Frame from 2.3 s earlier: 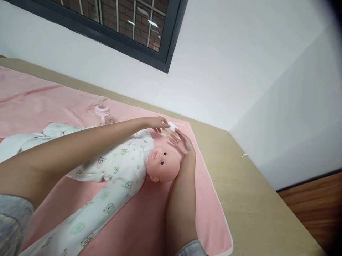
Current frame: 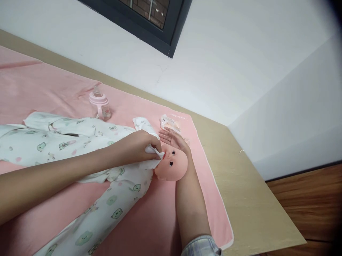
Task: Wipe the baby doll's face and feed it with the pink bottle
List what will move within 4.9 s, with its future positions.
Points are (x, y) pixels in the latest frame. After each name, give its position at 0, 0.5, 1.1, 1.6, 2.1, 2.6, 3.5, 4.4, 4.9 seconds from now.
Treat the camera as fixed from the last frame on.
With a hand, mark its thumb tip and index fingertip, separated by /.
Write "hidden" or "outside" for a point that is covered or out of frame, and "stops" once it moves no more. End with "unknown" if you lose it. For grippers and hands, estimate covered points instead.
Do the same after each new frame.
folded white wipe: (152, 156) (152, 151) (154, 149) (156, 148) (157, 148) (158, 152) (154, 152) (153, 148) (156, 146)
left hand: (157, 155)/(158, 157) (158, 149)/(157, 150) (159, 148)/(158, 148) (162, 147)/(164, 150) (164, 147)/(166, 150) (164, 151)/(170, 154) (160, 154)/(163, 157) (159, 149)/(162, 151) (164, 146)/(165, 148)

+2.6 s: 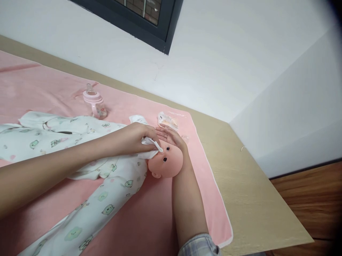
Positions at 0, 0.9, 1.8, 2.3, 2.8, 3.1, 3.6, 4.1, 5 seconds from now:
folded white wipe: (151, 148) (147, 149) (147, 145) (150, 143) (152, 146) (152, 150) (153, 146) (153, 137) (136, 119)
left hand: (157, 147)/(163, 151) (152, 150)/(156, 153) (152, 145)/(155, 148) (156, 142)/(158, 145) (157, 145)/(161, 150) (157, 149)/(163, 153) (159, 145)/(165, 150) (156, 135)/(154, 126) (136, 113)/(132, 110)
right hand: (165, 127)/(160, 125) (164, 127)/(161, 125) (164, 127)/(160, 125) (164, 128)/(160, 125) (164, 127)/(160, 125) (164, 127)/(160, 125) (164, 127)/(160, 125) (164, 127)/(160, 125) (138, 129)/(129, 127)

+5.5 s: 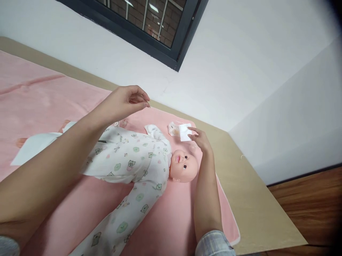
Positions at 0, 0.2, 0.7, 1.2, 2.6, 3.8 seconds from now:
pink baby bottle: (123, 115) (123, 115) (123, 115) (120, 113) (150, 114) (174, 128)
clear bottle cap: hidden hidden hidden (191, 143) (202, 136) (190, 122)
left hand: (149, 106)/(148, 102) (147, 104)/(146, 101) (137, 99)/(134, 96) (122, 114)/(116, 100) (152, 117)/(153, 105) (177, 139)/(178, 116)
right hand: (188, 135)/(187, 128) (184, 132)/(186, 125) (186, 134)/(190, 128) (196, 140)/(193, 136) (197, 134)/(203, 133) (171, 129)/(193, 108)

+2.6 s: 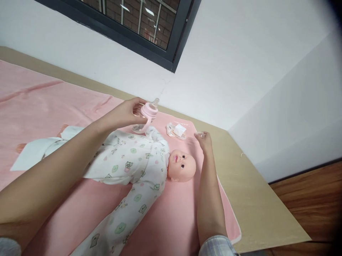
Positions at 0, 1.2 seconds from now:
pink baby bottle: (146, 116) (169, 128)
clear bottle cap: (200, 135) (184, 121)
left hand: (148, 118)/(149, 107) (173, 139)/(173, 117)
right hand: (195, 134)/(201, 132) (167, 129)/(188, 108)

